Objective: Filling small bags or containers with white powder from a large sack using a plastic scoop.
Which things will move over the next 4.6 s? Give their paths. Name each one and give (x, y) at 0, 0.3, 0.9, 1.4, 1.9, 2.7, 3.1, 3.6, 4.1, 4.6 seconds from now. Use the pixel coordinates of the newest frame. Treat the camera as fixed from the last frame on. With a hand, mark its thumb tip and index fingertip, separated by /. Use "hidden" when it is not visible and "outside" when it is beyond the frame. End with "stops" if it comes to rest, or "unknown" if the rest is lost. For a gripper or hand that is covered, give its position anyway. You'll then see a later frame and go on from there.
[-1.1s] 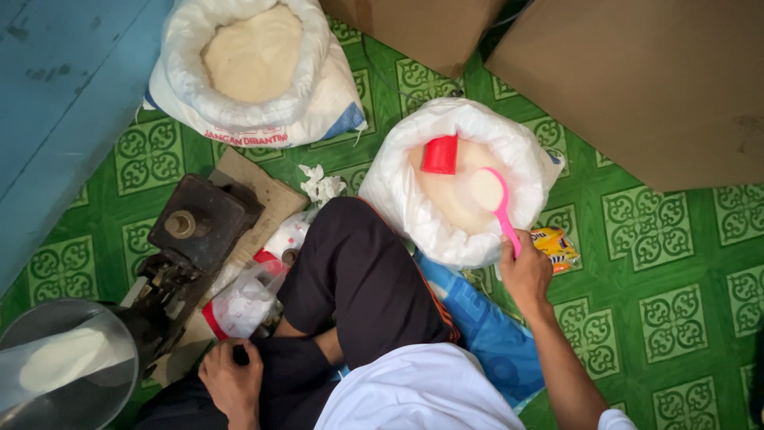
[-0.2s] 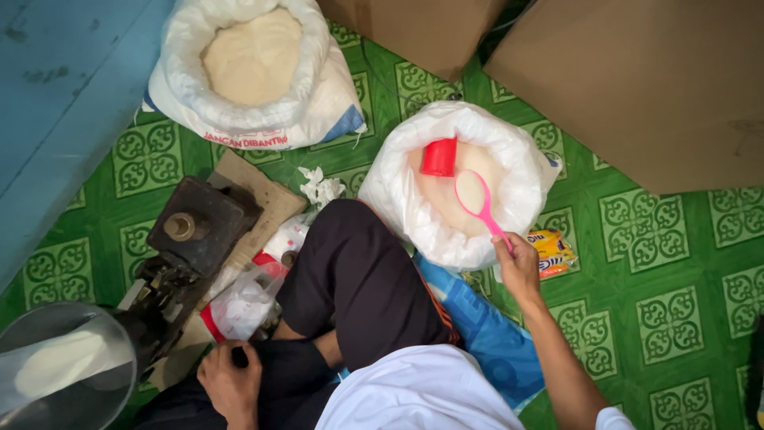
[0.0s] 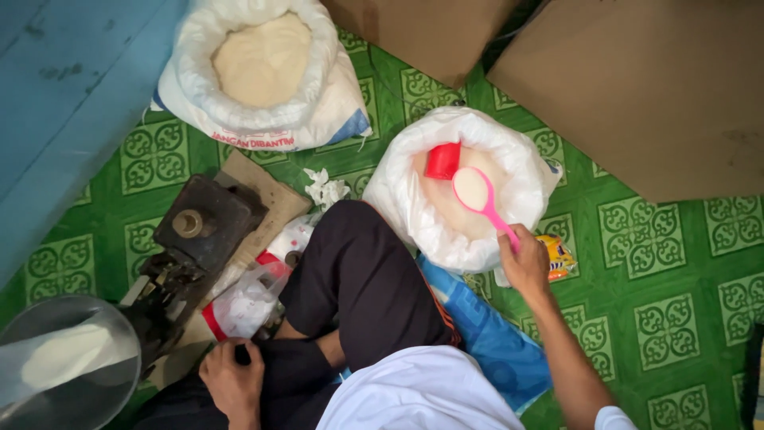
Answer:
pink plastic scoop: (486, 207) (467, 172) (262, 192) (46, 300) (11, 316) (15, 297) outside outside outside outside
left hand: (245, 346)/(245, 346) (246, 345)/(244, 344) (243, 346)/(238, 348) (237, 350)/(233, 350) (232, 348)/(234, 345) stops
right hand: (502, 233)/(503, 239) (501, 198)/(503, 198) (305, 186)/(311, 177) (62, 281)/(46, 269) (11, 298)/outside (25, 284)/(16, 263) outside outside outside outside

